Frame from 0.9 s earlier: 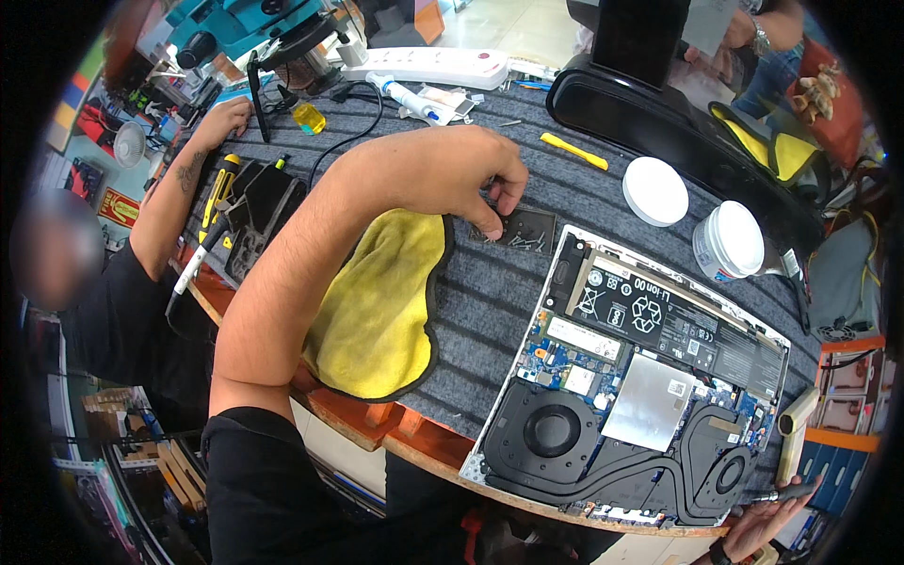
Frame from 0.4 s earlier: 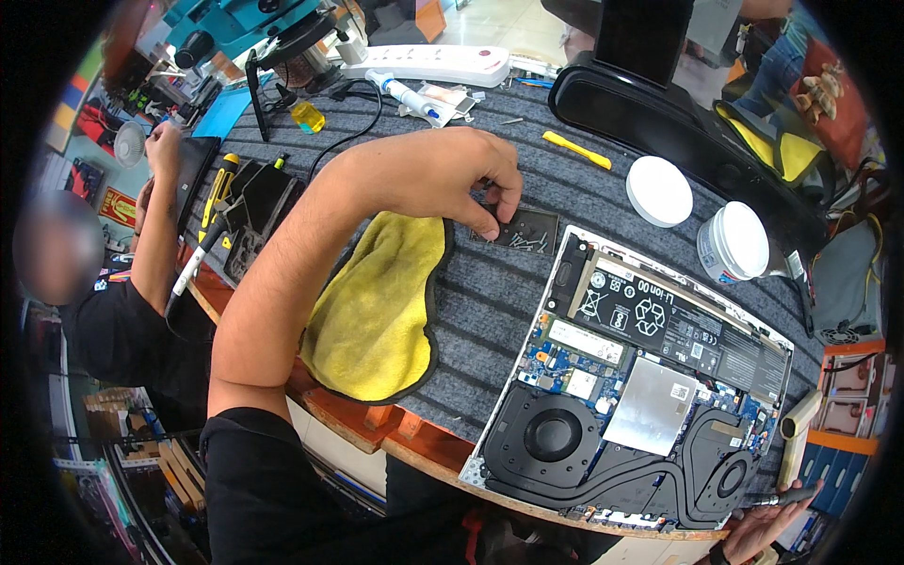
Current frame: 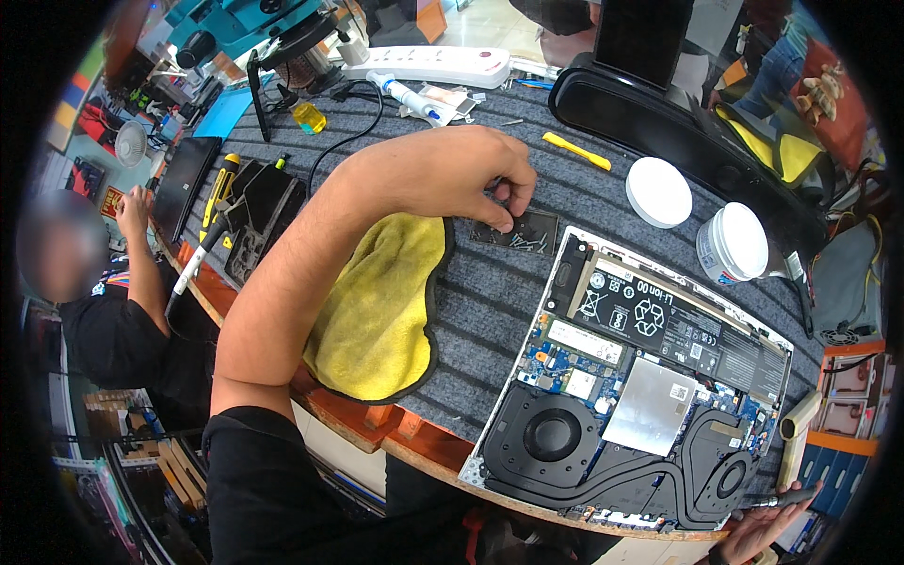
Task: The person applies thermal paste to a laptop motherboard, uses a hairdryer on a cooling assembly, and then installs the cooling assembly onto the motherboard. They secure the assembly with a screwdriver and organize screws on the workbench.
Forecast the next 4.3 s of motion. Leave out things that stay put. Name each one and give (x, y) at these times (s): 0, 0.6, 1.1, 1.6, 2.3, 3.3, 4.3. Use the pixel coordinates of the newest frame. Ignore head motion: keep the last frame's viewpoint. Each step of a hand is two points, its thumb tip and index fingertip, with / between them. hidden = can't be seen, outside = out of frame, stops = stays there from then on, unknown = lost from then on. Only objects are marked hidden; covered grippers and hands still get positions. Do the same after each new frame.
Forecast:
left hand: (503, 226)/(509, 208) (510, 227)/(514, 218) (516, 228)/(521, 221) (509, 223)/(510, 210) (526, 235)/(535, 211) (519, 238)/(531, 205) (535, 228)/(548, 197)

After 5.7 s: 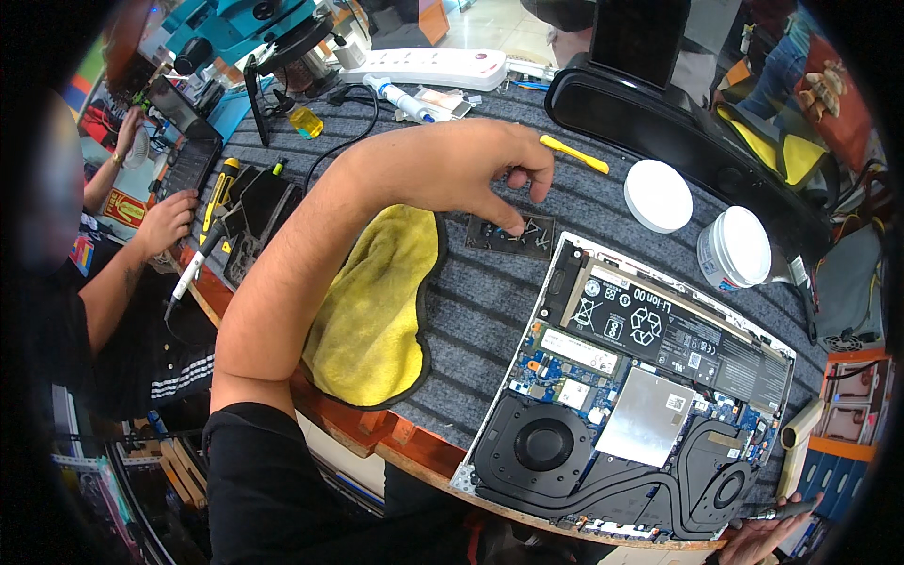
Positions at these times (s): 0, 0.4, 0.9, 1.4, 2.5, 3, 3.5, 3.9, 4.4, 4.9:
black-handled screwdriver: hidden hidden (787, 509) (783, 514) (784, 514) (784, 513) (783, 514) (791, 516) outside outside
small screw: hidden hidden hidden hidden hidden hidden (480, 218) (489, 407) (563, 553) (555, 557)
left hand: (513, 225)/(531, 193) (508, 232)/(532, 199) (522, 235)/(545, 199) (486, 215)/(513, 193) (484, 240)/(495, 212) (473, 226)/(489, 204) (466, 220)/(486, 201) (475, 404)/(464, 368) (550, 553)/(542, 528) (539, 554)/(533, 532)

